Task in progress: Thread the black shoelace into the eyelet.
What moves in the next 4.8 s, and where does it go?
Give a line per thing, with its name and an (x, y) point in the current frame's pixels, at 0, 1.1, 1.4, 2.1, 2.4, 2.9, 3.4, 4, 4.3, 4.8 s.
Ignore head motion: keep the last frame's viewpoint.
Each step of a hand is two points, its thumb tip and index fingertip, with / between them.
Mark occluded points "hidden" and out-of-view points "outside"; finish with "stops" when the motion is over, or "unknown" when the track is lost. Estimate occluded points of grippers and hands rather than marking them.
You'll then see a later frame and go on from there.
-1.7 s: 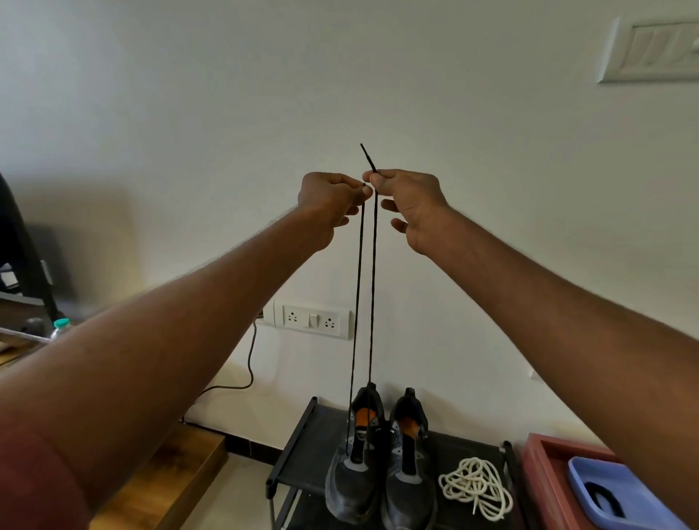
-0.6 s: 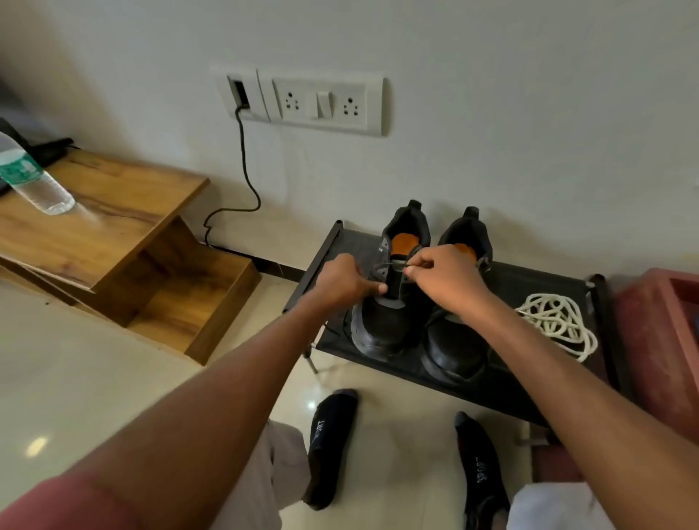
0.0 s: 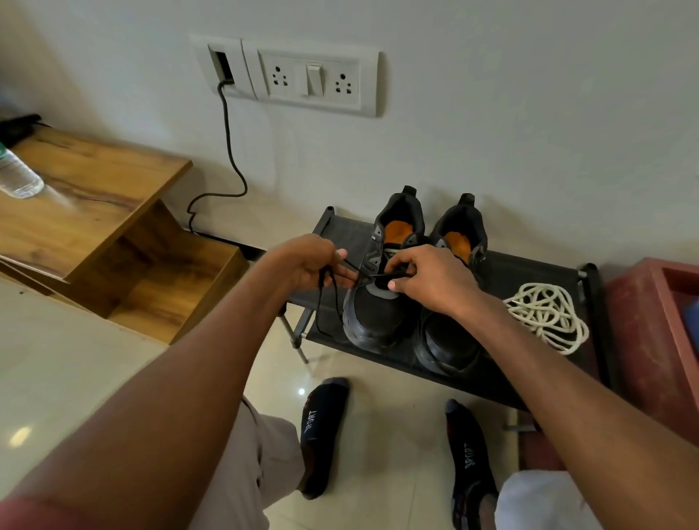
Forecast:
black shoelace: (366, 274) (498, 16) outside outside outside outside (411, 139) (376, 307) (376, 323) (373, 317)
left hand: (342, 255)/(341, 262) outside unknown
right hand: (387, 281)/(383, 267) outside unknown

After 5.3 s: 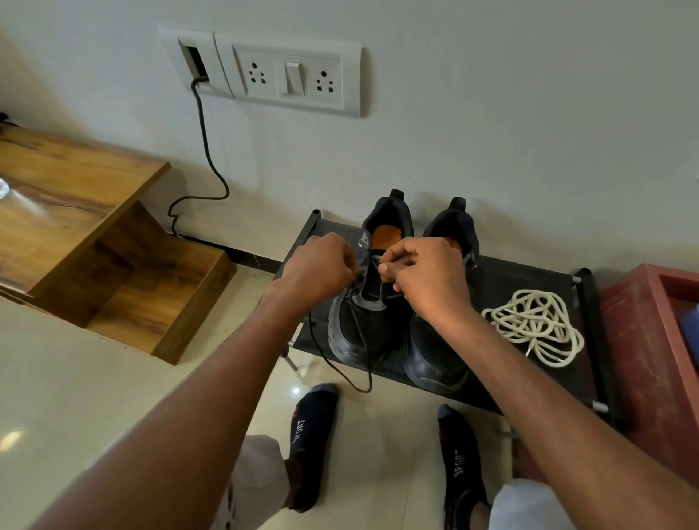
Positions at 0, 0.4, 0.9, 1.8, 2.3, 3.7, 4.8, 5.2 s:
black shoelace: (359, 330) (360, 327) (361, 331) (362, 332) (360, 328) (369, 333) (367, 335) (353, 260)
left hand: (339, 271)/(356, 273) (342, 278)/(379, 250) (343, 281)/(371, 251) (336, 283)/(369, 256) (343, 278)/(349, 249) (359, 251)/(340, 265) (362, 243)/(340, 254) (344, 218)/(341, 229)
right hand: (385, 266)/(381, 262) (378, 272)/(371, 258) (375, 278)/(372, 269) (368, 277)/(364, 269) (373, 281)/(363, 276) (360, 314)/(376, 256) (361, 315)/(375, 256) (363, 319)/(376, 259)

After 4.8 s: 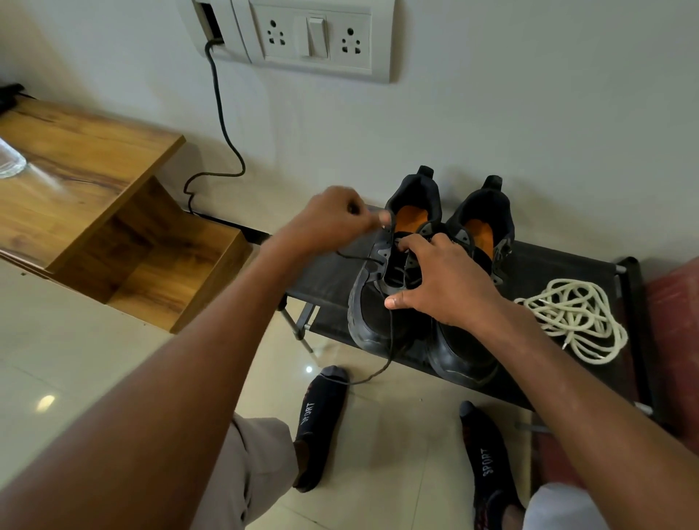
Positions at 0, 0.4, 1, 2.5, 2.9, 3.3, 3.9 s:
black shoelace: (390, 322) (377, 243) (393, 337) (386, 254) (364, 279) (408, 262) (346, 315)
left hand: (387, 225)/(362, 235) (368, 196)/(365, 209) (353, 248)/(337, 247) (363, 247)/(361, 236) (393, 237)/(399, 245) (413, 235)/(411, 244) (394, 258)/(396, 259)
right hand: (384, 301)/(400, 239) (386, 306)/(401, 242) (384, 300)/(399, 296) (446, 235)/(430, 228) (440, 228)/(426, 222) (439, 221)/(425, 219) (431, 266)/(405, 242)

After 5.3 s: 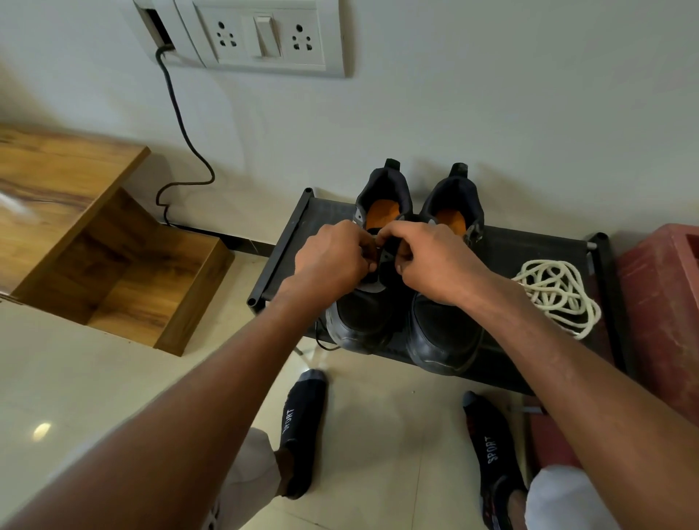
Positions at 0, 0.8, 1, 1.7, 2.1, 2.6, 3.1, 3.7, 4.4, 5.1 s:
black shoelace: (320, 333) (319, 323) (318, 326) (379, 262) (407, 253) (404, 252) (407, 253) (391, 263) (369, 237) (373, 244)
left hand: (370, 260)/(378, 253) (362, 259)/(380, 265) (361, 258)/(385, 260) (348, 252)/(380, 250) (346, 251)/(379, 252) (342, 250)/(378, 250) (344, 260)/(379, 254) (340, 262)/(378, 217) (314, 163)/(371, 207) (369, 176)/(365, 190)
right hand: (402, 262)/(374, 234) (388, 275)/(396, 243) (385, 265)/(391, 263) (394, 255)/(390, 238) (470, 195)/(462, 179) (457, 198)/(449, 189) (433, 237)/(419, 220) (411, 258)/(413, 255) (355, 188)/(359, 178) (373, 224)/(368, 228)

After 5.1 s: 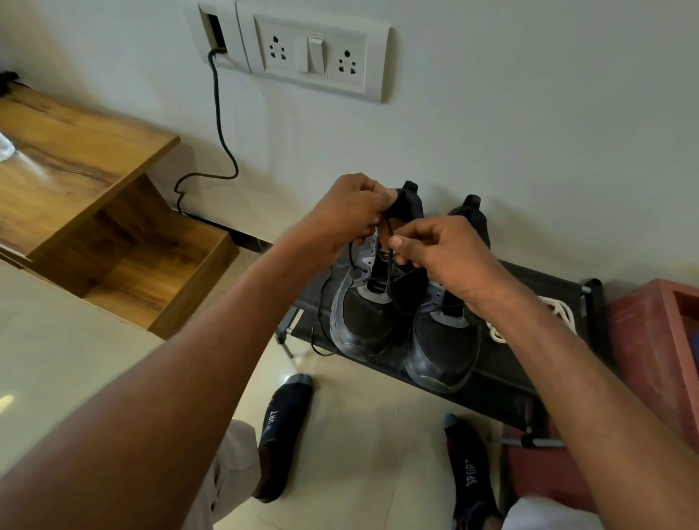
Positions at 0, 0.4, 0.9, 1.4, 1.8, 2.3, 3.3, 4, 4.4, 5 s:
black shoelace: (388, 257) (413, 226) (399, 226) (385, 252) (381, 264) (372, 270) (368, 267) (367, 265) (342, 260) (363, 274)
left hand: (393, 194)/(388, 206) (385, 207)/(382, 212) (376, 218)/(378, 221) (360, 236)/(382, 231) (354, 259)/(387, 246) (346, 257)/(385, 237) (356, 252)/(359, 251) (366, 248)/(352, 250) (367, 190)/(348, 201) (366, 263)/(352, 264)
right hand: (391, 238)/(386, 242) (438, 243)/(434, 225) (396, 231)/(400, 208) (391, 248)/(386, 243) (387, 255)/(382, 251) (377, 259)/(374, 258) (363, 275)/(370, 272) (358, 277)/(377, 263) stops

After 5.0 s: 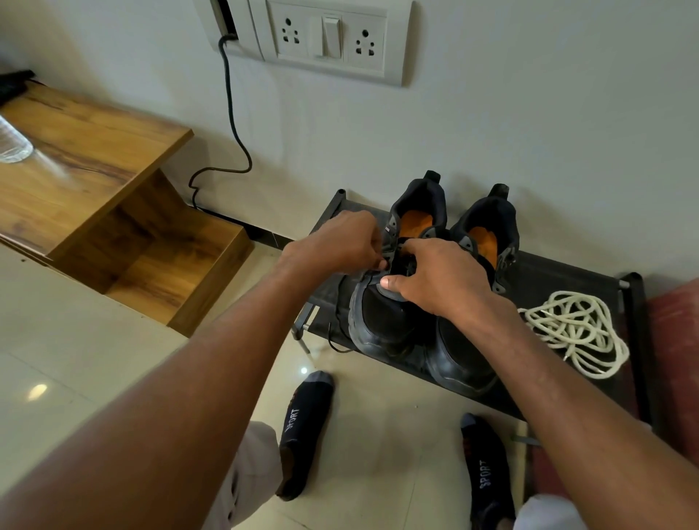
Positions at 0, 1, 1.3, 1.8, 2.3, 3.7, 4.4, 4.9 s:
black shoelace: (382, 271) (367, 204) (344, 239) (416, 279) (376, 262) (390, 257) (399, 253) (398, 254)
left hand: (385, 259)/(371, 260) (351, 152)/(348, 174) (355, 217)/(339, 227) (418, 179)/(417, 190) (356, 246)/(353, 247) (410, 183)/(410, 197) (418, 222)/(412, 234) (408, 233)/(401, 239)
right hand: (380, 273)/(396, 259) (363, 276)/(367, 255) (361, 267)/(390, 287) (458, 197)/(460, 196) (481, 209)/(472, 203) (436, 222)/(438, 220) (440, 225)/(440, 229) (442, 237)/(425, 233)

